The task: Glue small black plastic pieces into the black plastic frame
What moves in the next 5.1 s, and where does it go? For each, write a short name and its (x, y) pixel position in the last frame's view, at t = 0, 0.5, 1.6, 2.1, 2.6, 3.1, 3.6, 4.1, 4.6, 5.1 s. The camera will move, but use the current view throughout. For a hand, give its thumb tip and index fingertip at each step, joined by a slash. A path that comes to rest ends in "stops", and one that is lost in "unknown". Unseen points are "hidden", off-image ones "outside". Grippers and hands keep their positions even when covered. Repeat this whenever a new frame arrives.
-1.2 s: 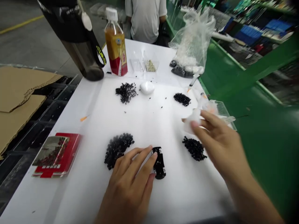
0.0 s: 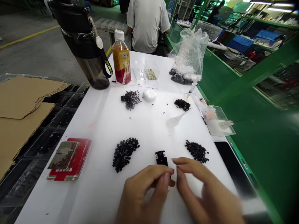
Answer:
black plastic frame: (162, 163) (163, 165) (163, 166) (162, 165) (162, 165) (162, 167) (158, 170) (157, 170) (157, 171) (161, 167)
small black plastic piece: hidden hidden (179, 175) (172, 181) hidden hidden hidden hidden hidden hidden
left hand: (166, 176)/(176, 174) (165, 169)/(172, 172) (156, 175)/(163, 159) (156, 175)/(166, 162) (156, 174)/(165, 163) (151, 180)/(164, 167) (142, 184)/(161, 173) (145, 184)/(160, 173) (146, 184)/(160, 173) (149, 181)/(164, 167)
right hand: (187, 170)/(182, 163) (176, 186)/(166, 177) (186, 182)/(181, 177) (182, 186)/(175, 180) (181, 191)/(172, 180) (180, 194)/(173, 183) (146, 129)/(140, 127) (134, 113)/(132, 116) (138, 115)/(137, 118) (181, 176)/(179, 176)

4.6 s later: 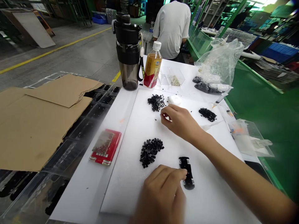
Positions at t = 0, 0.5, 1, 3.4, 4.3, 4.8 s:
black plastic frame: (187, 173) (189, 171) (190, 171) (189, 170) (189, 171) (193, 169)
thin metal needle tool: hidden hidden hidden (232, 179) (216, 185) (262, 161)
left hand: (174, 183)/(191, 176) (176, 182)/(193, 171) (181, 179)/(192, 171) (178, 193)/(194, 189) (180, 193)/(195, 190) (204, 197)/(204, 184)
right hand: (165, 117)/(164, 119) (207, 186)/(204, 185) (198, 208)/(190, 190) (248, 185)/(263, 165) (220, 190)/(224, 173) unknown

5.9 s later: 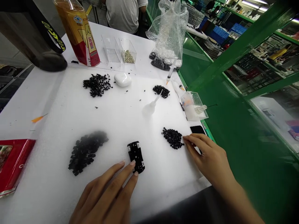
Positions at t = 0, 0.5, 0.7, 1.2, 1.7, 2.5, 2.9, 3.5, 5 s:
small black plastic piece: hidden (156, 166) (155, 162) (156, 162) (146, 169) hidden hidden hidden hidden
left hand: (121, 185)/(138, 177) (122, 185)/(139, 176) (122, 186)/(139, 178) (122, 184)/(139, 177) (123, 186)/(138, 178) (126, 183)/(138, 177) (124, 187)/(136, 180) (126, 181)/(135, 181) (123, 187)/(135, 178)
right hand: (186, 140)/(183, 137) (164, 171)/(158, 171) (161, 164)/(156, 164) (161, 162)/(158, 165) (152, 173)/(148, 171) (159, 175)/(143, 173) (160, 168)/(149, 164) (106, 99)/(100, 99) (147, 146)/(144, 147)

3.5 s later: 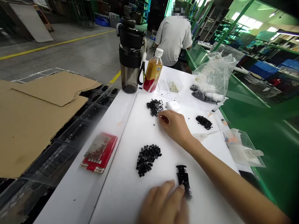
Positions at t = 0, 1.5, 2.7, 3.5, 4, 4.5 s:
small black plastic piece: hidden (191, 168) (197, 184) hidden hidden hidden
left hand: (178, 200)/(185, 204) (178, 205)/(189, 202) (173, 197)/(188, 178) (174, 197)/(186, 177) (175, 198)/(185, 178) (176, 195)/(188, 180)
right hand: (162, 118)/(157, 117) (197, 172)/(194, 172) (204, 189)/(201, 188) (202, 207)/(184, 190) (200, 216)/(187, 199) (212, 200)/(207, 197)

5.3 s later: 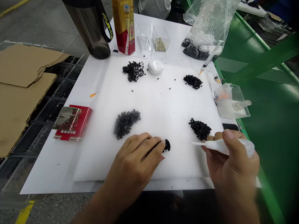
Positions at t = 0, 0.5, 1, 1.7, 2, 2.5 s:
white glue bottle with thin nozzle: (227, 147) (213, 146) (211, 145) (219, 149) (214, 150) (212, 149)
left hand: (160, 154)/(166, 144) (160, 149)/(166, 143) (160, 147)/(166, 143) (159, 149)/(166, 144) (158, 153)/(164, 153) (160, 154)/(164, 153)
right hand: (222, 132)/(226, 143) (204, 132)/(211, 148) (203, 131)/(209, 146) (213, 132)/(218, 149) (205, 135)/(215, 152) (203, 135)/(210, 150)

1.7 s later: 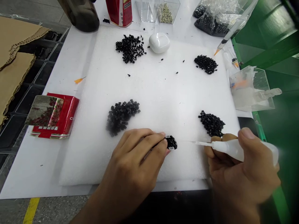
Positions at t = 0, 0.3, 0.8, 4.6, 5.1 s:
white glue bottle with thin nozzle: (238, 150) (231, 151) (228, 150) (219, 85) (219, 85)
thin metal needle tool: hidden hidden hidden (202, 137) (204, 148)
left hand: (162, 148)/(171, 143) (160, 153)/(168, 153) (163, 154)/(167, 154) (163, 148)/(172, 142) (159, 152)/(168, 154)
right hand: (234, 129)/(236, 150) (221, 132)/(232, 154) (220, 133)/(225, 150) (220, 135)/(234, 122) (224, 147)/(248, 134)

